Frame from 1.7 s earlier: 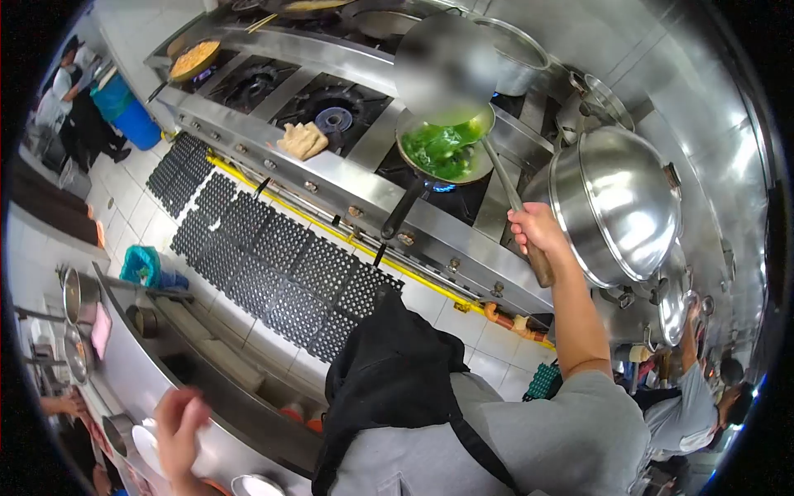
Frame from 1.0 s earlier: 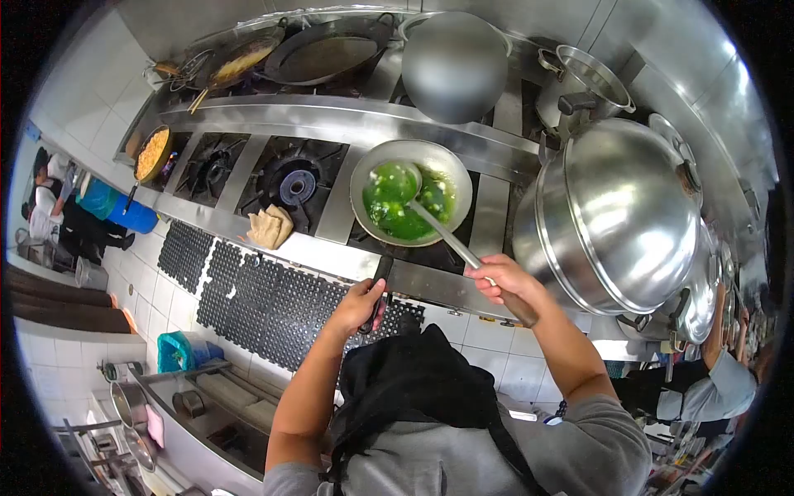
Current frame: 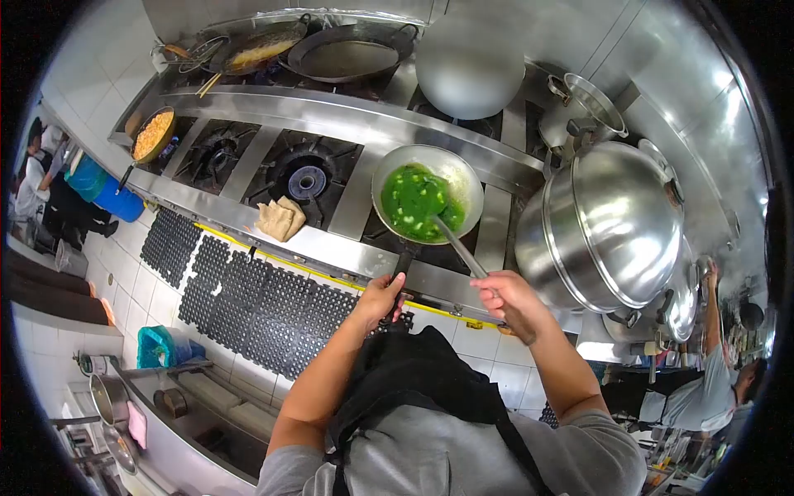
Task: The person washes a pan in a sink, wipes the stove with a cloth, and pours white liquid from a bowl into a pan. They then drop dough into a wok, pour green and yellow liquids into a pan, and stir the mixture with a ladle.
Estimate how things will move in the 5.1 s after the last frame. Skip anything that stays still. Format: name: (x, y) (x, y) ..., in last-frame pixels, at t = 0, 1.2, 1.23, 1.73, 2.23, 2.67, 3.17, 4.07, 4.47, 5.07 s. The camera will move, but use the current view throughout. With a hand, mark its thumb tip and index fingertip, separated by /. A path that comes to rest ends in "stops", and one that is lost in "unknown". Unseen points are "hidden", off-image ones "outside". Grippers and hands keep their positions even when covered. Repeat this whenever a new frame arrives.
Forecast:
long steel ladle with wooden grip: (466, 257) (472, 240) (471, 239) (473, 224) (473, 220) (478, 220) (488, 272) (499, 246) (482, 262) (486, 254)
steel pot of yellow liquid: hidden outside outside outside outside outside outside (281, 209) (351, 151) (384, 143)
left hand: (404, 274)/(405, 288) outside outside outside outside outside outside (242, 219)/(248, 213) (316, 146)/(320, 143) (358, 129)/(357, 130)
right hand: (483, 281)/(479, 287) (491, 262)/(493, 253) (490, 261)/(493, 253) (491, 243)/(496, 238) (492, 237)/(496, 232) (493, 238)/(496, 233) (492, 286)/(504, 291) (512, 307)/(517, 300) (497, 317)/(488, 317) (519, 321)/(508, 319)

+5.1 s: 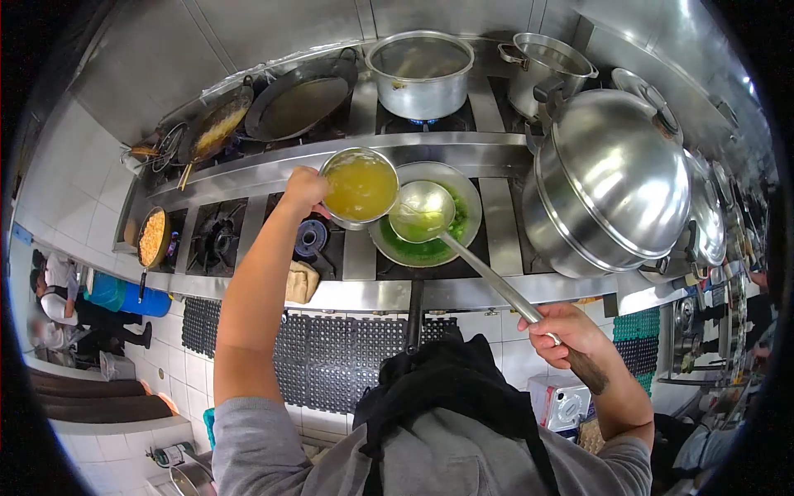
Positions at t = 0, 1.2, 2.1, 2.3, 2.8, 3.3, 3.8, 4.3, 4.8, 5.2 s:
long steel ladle with wooden grip: (485, 273) (498, 266) (488, 221) (506, 223) (490, 267) (451, 232) (508, 226) (484, 241) (506, 212) (491, 198)
steel pot of yellow liquid: (359, 187) (358, 198) (308, 255) (293, 274) (278, 309) (283, 340) (285, 344) (290, 343) (294, 355) (300, 389)
left hand: (329, 184)/(328, 184) (329, 215)/(331, 210) (283, 282)/(284, 275) (269, 300)/(271, 293) (257, 335)/(257, 328) (264, 365)/(264, 358) (268, 369)/(267, 361) (271, 367)/(271, 359) (279, 382)/(277, 373) (293, 419)/(290, 411)
right hand: (535, 329)/(525, 329) (542, 316)/(533, 317) (505, 252)/(515, 256) (525, 260)/(531, 264) (527, 315)/(524, 315) (478, 268)/(475, 270) (525, 268)/(534, 273) (523, 289)/(516, 288) (533, 273)/(533, 270) (529, 265)/(526, 257)

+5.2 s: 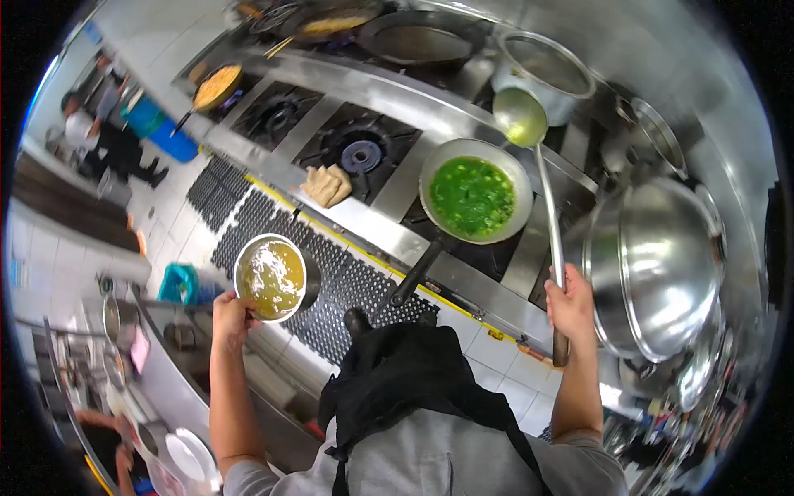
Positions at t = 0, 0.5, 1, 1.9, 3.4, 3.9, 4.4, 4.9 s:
long steel ladle with wooden grip: (550, 208) (501, 257) hidden hidden (493, 245) stops
steel pot of yellow liquid: (275, 278) (207, 408) outside outside outside stops
pink cloth: (139, 351) (139, 351) (139, 351) (139, 351) (139, 351) (139, 351) (136, 350) (208, 446)
left hand: (251, 302)/(253, 293) (204, 439)/(203, 433) outside outside (183, 348)/(180, 345) (142, 350)/(141, 357) (133, 337)/(129, 353) (197, 431)/(193, 436)
right hand: (550, 285)/(550, 277) (505, 283)/(516, 254) (351, 326)/(342, 300) unknown

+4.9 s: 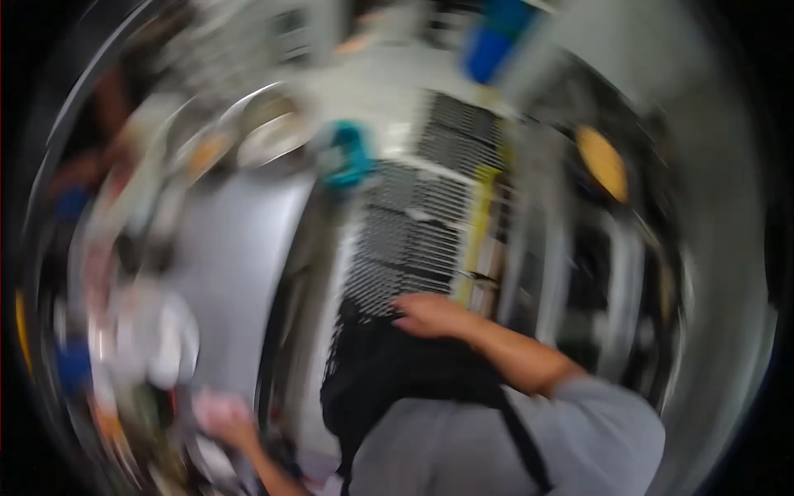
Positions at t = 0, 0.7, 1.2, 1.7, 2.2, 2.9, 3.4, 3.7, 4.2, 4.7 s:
left hand: (228, 400)/(214, 393) (413, 230)/(413, 226) (330, 246)/(324, 245) (391, 191)/(387, 193) (408, 149)/(403, 150) (492, 219)/(490, 218) (487, 322)/(481, 317) (486, 417)/(479, 413) outside outside
right hand: (400, 323)/(396, 304) (519, 302)/(508, 306) (528, 293)/(523, 297) (530, 290)/(520, 297) (459, 302)/(453, 307) (385, 322)/(375, 322) (401, 470)/(396, 469) outside outside outside

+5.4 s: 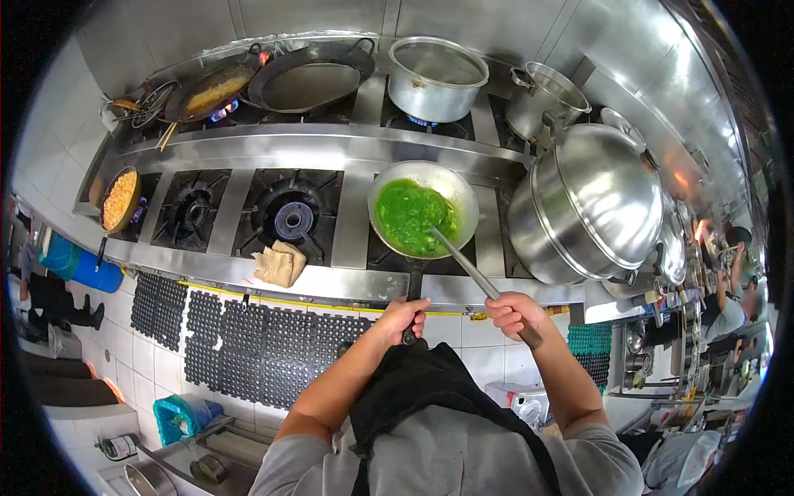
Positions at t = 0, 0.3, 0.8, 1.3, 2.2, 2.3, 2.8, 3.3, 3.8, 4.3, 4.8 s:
long steel ladle with wooden grip: (466, 265) (473, 258) (492, 238) (491, 251) (484, 243) (484, 243) (470, 259) (458, 257) (486, 249) (446, 279) (465, 251)
left hand: (430, 300)/(421, 308) (428, 300)/(419, 309) (426, 297)/(419, 305) (419, 301)/(409, 304) (415, 302)/(406, 303) stops
right hand: (493, 302)/(499, 306) (495, 322)/(497, 318) (514, 324)/(521, 321) (510, 319)/(515, 315) (503, 308)/(510, 307) (503, 307)/(510, 306) (481, 310)/(485, 312) (484, 313)/(486, 313) (511, 321)/(516, 316) (477, 324)/(477, 332) (490, 293)/(494, 299)

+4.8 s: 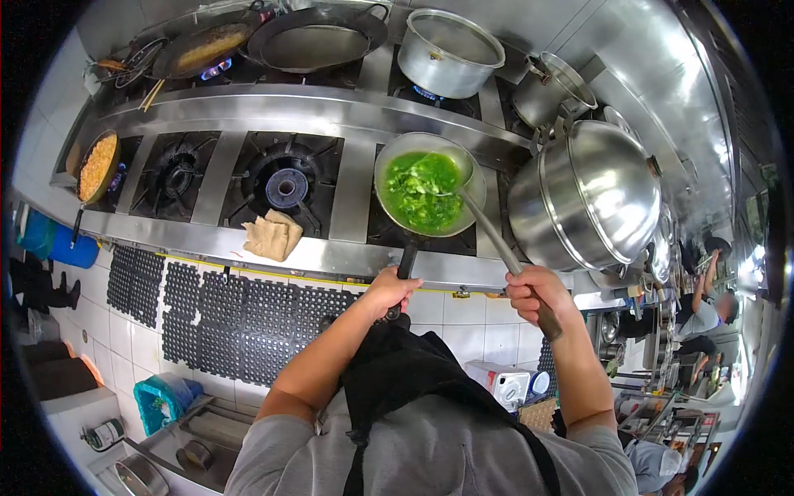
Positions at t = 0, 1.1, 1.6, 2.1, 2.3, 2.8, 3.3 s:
long steel ladle with wooden grip: (491, 233) (475, 229) (521, 231) (477, 244) (485, 242) (514, 229) (504, 247)
left hand: (421, 282)/(412, 283) (425, 280)/(413, 281) (424, 280)/(413, 280) (404, 264)/(414, 278) (376, 286)/(391, 296) (351, 275)/(357, 275) (371, 313)/(369, 310)
right hand: (514, 276)/(518, 283) (525, 283)/(526, 270) (577, 280)/(575, 267) (489, 295)/(492, 297) (514, 278)/(519, 283) (537, 285)/(538, 285) (523, 309)/(525, 309)

